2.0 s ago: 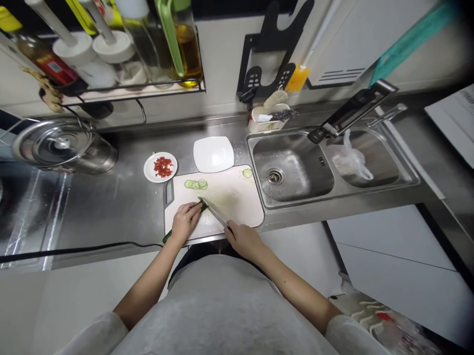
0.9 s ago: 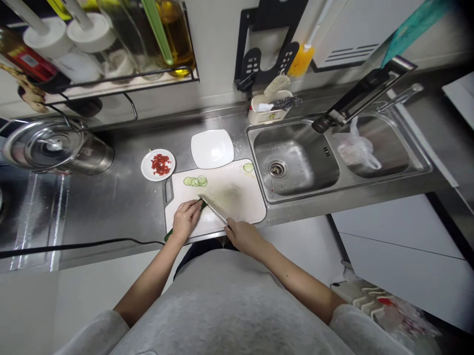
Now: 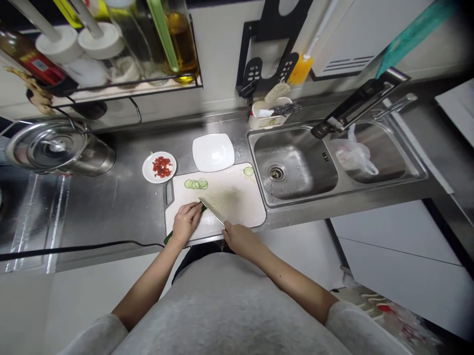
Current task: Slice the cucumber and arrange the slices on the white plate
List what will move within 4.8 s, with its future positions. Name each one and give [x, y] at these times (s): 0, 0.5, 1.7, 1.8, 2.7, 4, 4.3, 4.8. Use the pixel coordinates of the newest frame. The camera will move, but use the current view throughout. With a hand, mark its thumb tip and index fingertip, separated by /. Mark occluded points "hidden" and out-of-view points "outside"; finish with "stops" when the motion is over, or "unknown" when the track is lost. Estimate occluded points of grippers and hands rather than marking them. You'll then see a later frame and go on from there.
kitchen knife: [216, 215] [215, 214] [233, 209] [234, 207] [227, 210] [218, 217] stops
cucumber slice: hidden hidden [214, 199] [210, 190] [206, 184] stops
left hand: [199, 210]/[203, 204] [200, 211]/[203, 205] [208, 195]/[210, 195] [206, 191]/[207, 190] [198, 204]/[200, 202] [199, 210]/[203, 205] stops
right hand: [224, 230]/[226, 229] [222, 228]/[224, 227] [245, 221]/[244, 210] [247, 220]/[246, 211] [235, 223]/[235, 220] [225, 230]/[227, 230] stops

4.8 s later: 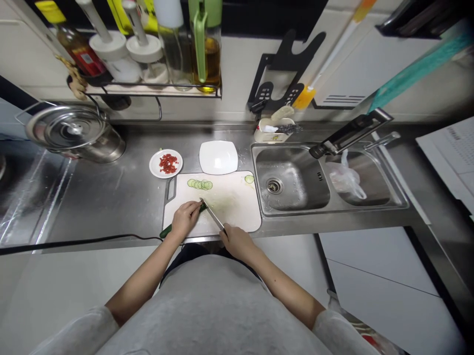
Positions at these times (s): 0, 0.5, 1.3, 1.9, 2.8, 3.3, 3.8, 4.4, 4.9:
kitchen knife: [216, 219] [213, 217] [212, 217] [227, 212] [239, 213] [246, 199] [244, 195] stops
long green cucumber: [182, 220] [182, 220] [182, 220] [179, 222] [179, 222] [182, 221] [180, 217] [166, 197] [165, 199]
cucumber slice: hidden hidden hidden [211, 199] [211, 186] stops
left hand: [199, 207]/[203, 203] [199, 207]/[203, 203] [199, 208]/[202, 204] [212, 199]/[212, 194] [207, 185]/[209, 185] [202, 201]/[202, 194] [186, 216]/[188, 200] [173, 194]/[169, 182] [189, 194]/[186, 181]
right hand: [221, 231]/[222, 232] [219, 230]/[220, 231] [217, 227]/[221, 227] [234, 225]/[237, 215] [248, 228]/[249, 219] [253, 215]/[256, 206] [252, 211]/[254, 200] [250, 211]/[253, 201] [249, 213]/[252, 204]

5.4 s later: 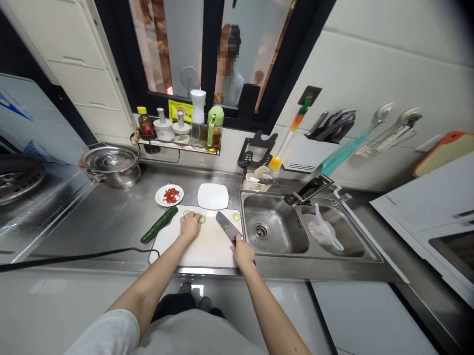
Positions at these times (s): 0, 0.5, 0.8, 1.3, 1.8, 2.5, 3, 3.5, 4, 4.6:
kitchen knife: [230, 229] [229, 229] [231, 231] [209, 242] [209, 242] [205, 240] [209, 243] [221, 240] stops
cucumber slice: [202, 219] [204, 224] [199, 229] [192, 231] [192, 231] [193, 231] [193, 230] [191, 231] [175, 239] hidden
left hand: [199, 220]/[201, 217] [200, 222]/[203, 221] [194, 226]/[196, 223] [188, 230]/[190, 226] [188, 230]/[190, 226] [188, 230]/[190, 226] [189, 230]/[189, 227] [188, 230]/[188, 229] [170, 238]/[173, 236] [186, 229]/[189, 227]
right hand: [233, 247]/[237, 239] [233, 246]/[236, 239] [237, 245]/[237, 240] [221, 252]/[223, 252] [221, 253]/[222, 253] [217, 252]/[217, 252] [222, 257]/[222, 256] [231, 254]/[233, 256] stops

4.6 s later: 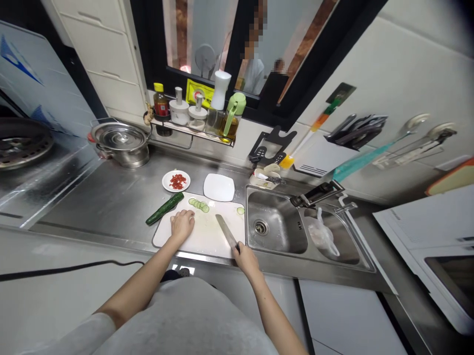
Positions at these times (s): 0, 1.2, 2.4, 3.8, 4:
kitchen knife: [227, 233] [226, 233] [212, 237] [210, 235] [222, 229]
cucumber slice: [206, 209] [197, 222] stops
right hand: [235, 247]/[236, 249] [235, 248]/[235, 249] [223, 251]/[223, 250] [222, 247]/[223, 247] [229, 244]/[231, 246]

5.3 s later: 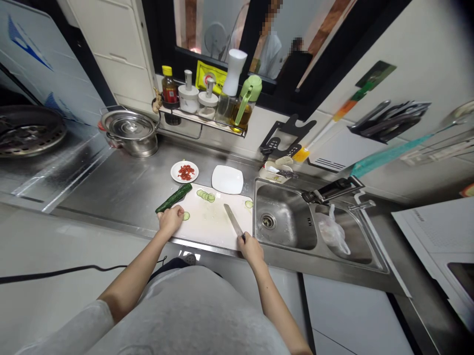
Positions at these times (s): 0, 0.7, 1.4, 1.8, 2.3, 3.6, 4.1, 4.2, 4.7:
kitchen knife: [235, 222] [235, 222] [235, 222] [234, 222] [224, 234] [219, 233] [218, 231] [218, 231] [232, 225]
cucumber slice: [211, 198] [211, 198] [212, 199] [204, 217] stops
left hand: [181, 214]/[183, 213] [206, 202]/[207, 199] [209, 197]/[213, 198] [203, 215]/[207, 216] [199, 215]/[201, 215] [198, 215]/[202, 216] [199, 215]/[202, 216] [199, 215]/[202, 215] [203, 218]/[203, 216]
right hand: [240, 237]/[241, 239] [240, 237]/[241, 239] [242, 237]/[242, 239] [241, 237]/[242, 238] [235, 248]/[237, 250] [229, 246]/[230, 246] [229, 245]/[229, 244] [229, 245]/[229, 244] [239, 240]/[241, 244]

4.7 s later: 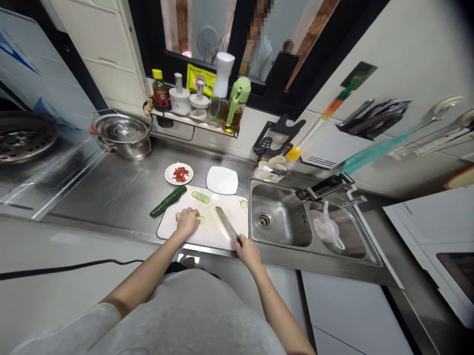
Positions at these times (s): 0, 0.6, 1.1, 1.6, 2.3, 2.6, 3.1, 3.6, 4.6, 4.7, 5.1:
kitchen knife: [227, 225] [230, 226] [230, 226] [230, 226] [229, 225] [230, 225] [229, 225] [221, 234] [216, 230] stops
cucumber slice: [201, 219] [199, 221] [181, 218] [181, 217] [179, 217] [179, 217] [179, 217] hidden hidden hidden hidden
cucumber slice: [207, 199] [207, 199] [207, 199] [207, 199] [207, 199] [207, 199] [204, 211] [200, 215] stops
left hand: [198, 219]/[198, 217] [196, 220]/[198, 218] [177, 218]/[179, 214] [177, 217]/[178, 217] [206, 200]/[206, 195] [204, 199]/[207, 198] [199, 209]/[202, 207] [194, 213]/[198, 211] stops
right hand: [235, 240]/[237, 243] [236, 240]/[238, 243] [236, 239]/[238, 243] [236, 239]/[238, 243] [236, 239]/[237, 242] [236, 240]/[237, 243] [236, 239]/[237, 242] [231, 246]/[232, 248] [227, 243]/[226, 243] stops

